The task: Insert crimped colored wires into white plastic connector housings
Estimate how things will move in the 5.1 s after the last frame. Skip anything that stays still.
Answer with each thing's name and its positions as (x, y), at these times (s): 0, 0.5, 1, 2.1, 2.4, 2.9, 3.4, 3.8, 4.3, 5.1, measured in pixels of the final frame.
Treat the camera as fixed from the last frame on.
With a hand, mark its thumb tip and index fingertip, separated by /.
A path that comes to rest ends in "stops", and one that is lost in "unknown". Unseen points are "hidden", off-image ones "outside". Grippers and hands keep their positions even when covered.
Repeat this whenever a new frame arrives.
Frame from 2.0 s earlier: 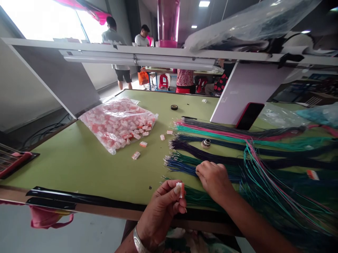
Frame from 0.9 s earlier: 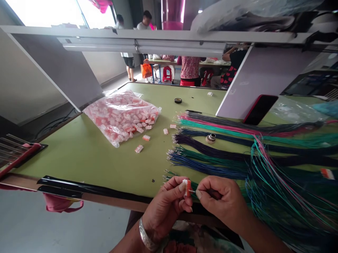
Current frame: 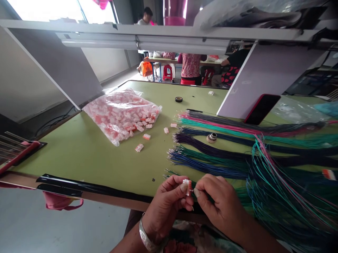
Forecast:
white and orange connector housing: (187, 187) (189, 188) (190, 190) (190, 189) (191, 192) (191, 190) (183, 174) stops
blue crimped wire: (208, 195) (209, 194) (209, 196) (209, 197) (209, 200) (209, 198) (202, 179) stops
left hand: (189, 185)/(188, 183) (192, 186)/(189, 186) (194, 187)/(190, 188) (194, 187)/(190, 188) (194, 189)/(191, 190) (194, 187)/(191, 188) (185, 171)/(185, 171) stops
right hand: (198, 189)/(200, 199) (194, 186)/(199, 201) (194, 188)/(199, 204) (197, 191)/(199, 206) (197, 192)/(201, 206) (197, 192)/(200, 206) (215, 154)/(215, 156) (209, 157)/(209, 161) (209, 158)/(210, 161) (207, 143)/(210, 145)

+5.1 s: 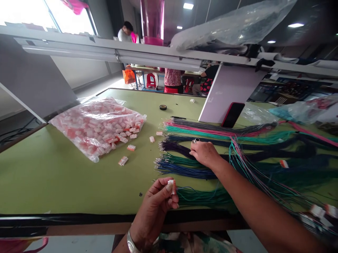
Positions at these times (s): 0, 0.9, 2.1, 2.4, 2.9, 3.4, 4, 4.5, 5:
white and orange connector housing: (172, 186) (173, 187) (180, 195) (181, 194) (184, 195) (186, 197) (185, 196) (184, 194) (181, 185)
dark green crimped wire: (201, 157) (210, 164) (203, 195) (204, 195) (204, 194) (205, 197) (202, 198) (203, 197) (198, 188)
left hand: (174, 183)/(174, 182) (174, 184)/(174, 183) (180, 192)/(180, 189) (182, 193)/(180, 190) (187, 195)/(183, 193) (190, 197)/(186, 196) (187, 194)/(184, 194) (186, 192)/(183, 192) (183, 184)/(181, 182)
right hand: (192, 150)/(195, 151) (202, 162)/(205, 165) (194, 196)/(195, 203) (194, 197)/(197, 205) (192, 194)/(198, 204) (190, 197)/(196, 209) (191, 196)/(195, 209) (191, 194)/(195, 205) (192, 179)/(194, 185)

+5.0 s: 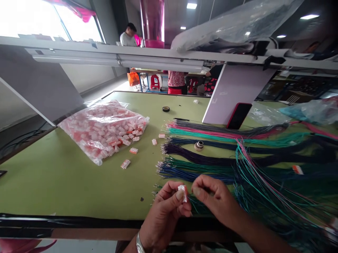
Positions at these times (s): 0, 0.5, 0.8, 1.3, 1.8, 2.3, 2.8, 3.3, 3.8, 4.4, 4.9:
white and orange connector housing: (183, 193) (179, 188) (178, 188) (182, 193) (185, 195) (185, 196) (185, 196) stops
dark purple crimped wire: hidden (204, 157) (206, 162) (208, 189) (209, 193) (209, 195) (210, 195) (209, 200) (209, 205) (207, 204) (205, 204)
left hand: (184, 191)/(182, 188) (179, 186)/(179, 184) (179, 187)/(179, 184) (183, 192)/(183, 188) (185, 193)/(185, 189) (185, 194)/(185, 190) (186, 195)/(186, 190) (186, 194)/(186, 190) (189, 196)/(187, 193) stops
right hand: (194, 186)/(196, 192) (198, 155)/(198, 157) (195, 163)/(193, 160) (197, 189)/(197, 195) (199, 192)/(201, 201) (201, 194)/(202, 202) (202, 193)/(204, 202) (204, 197)/(205, 206) (202, 200)/(206, 211) (198, 200)/(202, 211) (197, 198)/(200, 210)

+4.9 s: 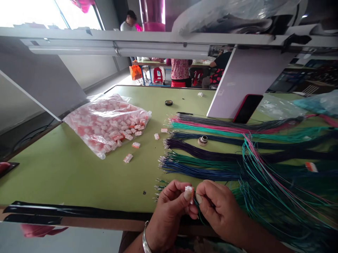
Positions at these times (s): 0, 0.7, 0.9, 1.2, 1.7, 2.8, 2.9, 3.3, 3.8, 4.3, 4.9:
white and orange connector housing: (190, 193) (182, 170) (180, 165) (179, 165) (179, 166) (183, 172) (183, 172) (183, 173) (186, 175) stops
dark purple crimped wire: (208, 200) (201, 183) (199, 178) hidden hidden hidden hidden hidden hidden hidden hidden
blue crimped wire: hidden hidden hidden (215, 135) (217, 130) (204, 168) (204, 169) (204, 172) (202, 178) stops
left hand: (192, 191)/(189, 191) (184, 169)/(185, 167) (182, 163)/(182, 161) (180, 163)/(180, 162) (181, 164)/(181, 163) (184, 169)/(185, 167) (184, 169)/(185, 167) (185, 170)/(185, 168) (187, 173)/(187, 173) stops
right hand: (199, 195)/(202, 206) (206, 151)/(205, 152) (215, 134)/(216, 135) (206, 135)/(205, 131) (207, 131)/(207, 130) (194, 169)/(196, 175) (194, 170)/(195, 175) (197, 172)/(197, 177) (195, 173)/(196, 180) (194, 174)/(198, 181) (194, 175)/(199, 183)

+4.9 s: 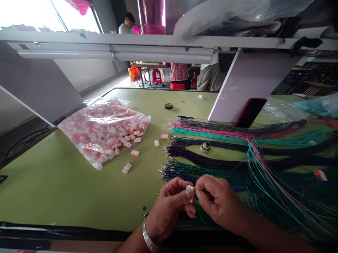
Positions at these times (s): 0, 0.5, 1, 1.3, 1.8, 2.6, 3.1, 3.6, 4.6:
white and orange connector housing: (191, 193) (182, 174) (180, 160) (179, 161) (179, 162) (180, 163) (181, 165) (185, 168) (190, 172)
teal crimped wire: hidden hidden (209, 134) (208, 134) (211, 133) (215, 130) (206, 152) (209, 163) (209, 168)
left hand: (193, 190)/(191, 190) (186, 172)/(185, 170) (182, 157)/(181, 157) (182, 158)/(181, 158) (181, 159)/(181, 159) (182, 160)/(181, 160) (183, 162)/(183, 161) (187, 165)/(187, 163) (192, 168)/(191, 170)
right hand: (200, 190)/(205, 200) (207, 160)/(205, 162) (200, 132)/(200, 129) (199, 133)/(199, 130) (202, 132)/(205, 135) (207, 126)/(209, 131) (196, 152)/(194, 155) (198, 166)/(201, 171) (196, 170)/(200, 176)

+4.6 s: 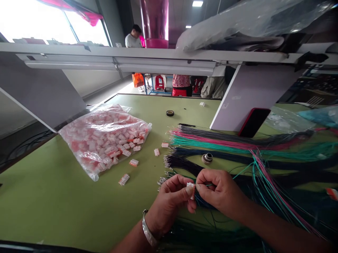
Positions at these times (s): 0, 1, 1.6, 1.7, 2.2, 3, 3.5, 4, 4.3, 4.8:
white and orange connector housing: (191, 190) (188, 185) (181, 178) (182, 179) (182, 179) (183, 180) (187, 184) (188, 184) (190, 185) (192, 187)
teal crimped wire: (211, 185) (210, 182) (206, 172) (206, 172) (206, 174) (208, 175) (210, 180) (212, 183) hidden hidden
pink crimped wire: hidden hidden (209, 138) (209, 139) (214, 136) (215, 148) (232, 160) (229, 161) (229, 162) (229, 168)
left hand: (193, 186)/(192, 186) (189, 181)/(189, 181) (183, 175)/(184, 175) (183, 176)/(184, 175) (183, 176)/(185, 176) (184, 177)/(186, 176) (189, 180)/(189, 179) (190, 180)/(189, 180) (193, 182)/(191, 184) (195, 183)/(192, 185)
right hand: (197, 187)/(202, 194) (196, 180)/(200, 186) (199, 139)/(199, 136) (199, 139)/(199, 135) (202, 136)/(205, 137) (204, 147)/(202, 150) (199, 176)/(201, 182) (201, 180)/(203, 186) (200, 182)/(203, 189) (200, 183)/(202, 189)

